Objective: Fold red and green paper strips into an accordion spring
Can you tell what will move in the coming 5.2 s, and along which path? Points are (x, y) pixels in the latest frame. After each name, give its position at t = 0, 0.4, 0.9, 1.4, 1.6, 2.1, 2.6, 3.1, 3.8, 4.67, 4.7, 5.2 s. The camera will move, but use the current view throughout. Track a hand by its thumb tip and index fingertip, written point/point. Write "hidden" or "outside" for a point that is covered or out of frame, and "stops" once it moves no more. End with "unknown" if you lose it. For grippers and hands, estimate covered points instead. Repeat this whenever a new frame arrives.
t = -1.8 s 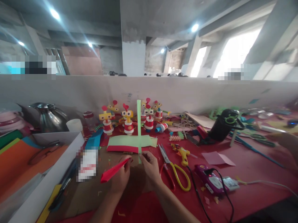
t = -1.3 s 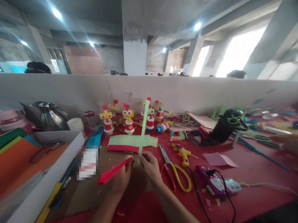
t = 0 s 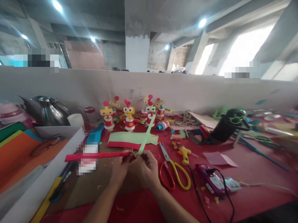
red paper strip: (99, 155) (95, 156) (104, 141) (113, 143) (113, 143) (92, 142) (105, 134) (110, 141) (114, 152) (107, 145) (106, 146) (95, 145)
light green paper strip: (147, 134) (179, 139) (151, 138) (146, 145) (146, 145) (146, 145) (145, 146) (146, 143) (144, 147) (146, 143) (146, 143) (144, 147)
left hand: (133, 153)/(134, 153) (130, 152)/(129, 150) (131, 153)/(128, 149) (133, 155)/(131, 151) (134, 156)/(131, 151) (124, 150)/(124, 150) (123, 149)/(123, 151) (132, 154)/(130, 155) (94, 141)/(96, 142) (136, 156)/(136, 157) (135, 155)/(135, 157) (124, 151)/(121, 150)
right hand: (139, 155)/(138, 156) (139, 155)/(138, 155) (139, 154)/(140, 156) (136, 155)/(138, 156) (136, 155)/(137, 157) (137, 155)/(138, 158) (135, 156)/(138, 158) (133, 158)/(133, 161) (137, 158)/(136, 162) (134, 158)/(134, 161) (134, 157)/(134, 161) (155, 153)/(155, 155)

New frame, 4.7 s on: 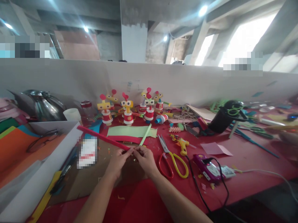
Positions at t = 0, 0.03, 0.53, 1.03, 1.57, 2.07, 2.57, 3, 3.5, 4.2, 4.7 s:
red paper strip: (105, 139) (104, 140) (94, 139) (114, 140) (114, 142) (115, 141) (114, 141) (115, 141) (107, 139) (95, 140) (97, 141)
light green paper strip: (145, 136) (145, 136) (143, 140) (143, 140) (143, 140) (143, 140) (143, 140) (143, 140) (143, 140) (144, 139) (149, 114)
yellow hot glue gun: (183, 144) (183, 144) (183, 144) (180, 141) (159, 160) (146, 165) (144, 164) (143, 166) (179, 138) (181, 145) (181, 145)
left hand: (135, 148)/(135, 149) (135, 148)/(135, 150) (123, 144)/(121, 144) (131, 155)/(128, 153) (128, 161)/(127, 158) (128, 162)/(127, 158) (128, 162)/(127, 159) (128, 163)/(127, 159) (127, 153)/(125, 151) (122, 145)/(120, 144) (125, 146)/(122, 146)
right hand: (133, 150)/(133, 154) (133, 150)/(134, 154) (154, 145)/(154, 147) (178, 146)/(182, 143) (159, 172)/(159, 163) (146, 173)/(146, 169) (145, 172)/(147, 169) (145, 174)/(146, 169) (177, 140)/(178, 144) (137, 153)/(141, 152) (133, 143)/(134, 144)

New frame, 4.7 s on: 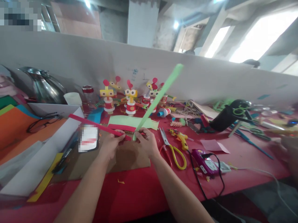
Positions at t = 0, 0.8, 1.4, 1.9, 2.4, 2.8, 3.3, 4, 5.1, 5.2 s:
red paper strip: (100, 126) (104, 127) (103, 128) (104, 132) (102, 129) (106, 125) (105, 127) (112, 127) (163, 164) (164, 175)
light green paper strip: (155, 104) (147, 108) (143, 111) (142, 118) (145, 116) (146, 122) (138, 125) (138, 126) (141, 126) (141, 125)
left hand: (128, 134)/(124, 134) (134, 138)/(129, 134) (133, 137)/(129, 133) (136, 138)/(132, 134) (134, 139)/(132, 134) (135, 140)/(132, 133) (133, 142)/(130, 136) (135, 142)/(131, 138) (136, 140)/(136, 137) (136, 141)/(136, 137)
right hand: (136, 131)/(137, 134) (136, 134)/(137, 136) (136, 137)/(136, 136) (136, 137)/(136, 136) (137, 139)/(136, 139) (137, 142)/(135, 141) (134, 140)/(135, 141) (133, 141)/(136, 142) (134, 143)/(134, 141) (135, 144)/(135, 141)

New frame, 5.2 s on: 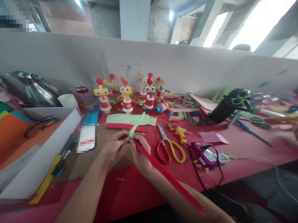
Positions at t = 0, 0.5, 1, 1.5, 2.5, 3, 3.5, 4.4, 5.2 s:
red paper strip: (161, 170) (157, 129) (150, 120) (142, 119) (140, 115) (133, 114) (128, 113) (118, 111) (112, 113)
light green paper strip: (137, 123) (115, 104) (104, 119) (100, 122) (98, 129) (95, 126) (160, 131) (155, 126) (150, 113)
left hand: (132, 138)/(132, 135) (129, 135)/(129, 128) (131, 140)/(131, 135) (130, 138)/(129, 134) (130, 139)/(128, 135) (130, 134)/(128, 132) (130, 135)/(128, 131) (128, 132)/(126, 132) (127, 132)/(124, 126)
right hand: (132, 142)/(131, 139) (130, 139)/(130, 138) (130, 137)/(131, 139) (131, 136)/(131, 138) (131, 138)/(132, 137) (127, 141)/(130, 133) (132, 135)/(133, 133) (129, 134)/(128, 136) (130, 130)/(131, 134)

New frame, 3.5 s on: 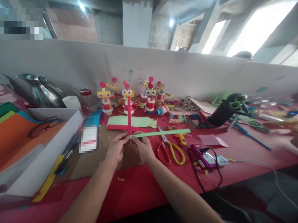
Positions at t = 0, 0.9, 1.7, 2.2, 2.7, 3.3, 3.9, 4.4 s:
red paper strip: (129, 115) (121, 112) (115, 114) (111, 115) (109, 114) (148, 150) (147, 137) (151, 131)
light green paper strip: (160, 133) (156, 128) (151, 115) (153, 114) (149, 117) (141, 108) (122, 105) (115, 104)
left hand: (132, 136)/(130, 133) (130, 133)/(127, 133) (128, 133)/(125, 127) (129, 132)/(129, 133) (129, 133)/(128, 132) (129, 136)/(128, 133) (128, 133)/(125, 129) (128, 133)/(125, 131)
right hand: (133, 136)/(134, 135) (130, 135)/(129, 137) (131, 131)/(133, 136) (131, 132)/(130, 135) (130, 133)/(131, 135) (130, 134)/(129, 136) (128, 136)/(127, 133) (130, 133)/(131, 134)

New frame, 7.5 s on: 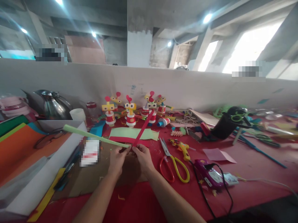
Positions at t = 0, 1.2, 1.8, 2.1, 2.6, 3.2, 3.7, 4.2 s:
red paper strip: (143, 128) (144, 128) (130, 126) (126, 125) (119, 125) (117, 127) (111, 135) (109, 139)
light green paper strip: (99, 138) (117, 123) (156, 159) (158, 144) (155, 139) (155, 138) (148, 132) (144, 132)
right hand: (133, 147)/(133, 150) (131, 148)/(132, 150) (128, 150)/(126, 150) (130, 147)/(129, 149) (131, 147)/(130, 150) (131, 148)/(130, 151) (131, 147)/(132, 151) (133, 145)/(133, 151)

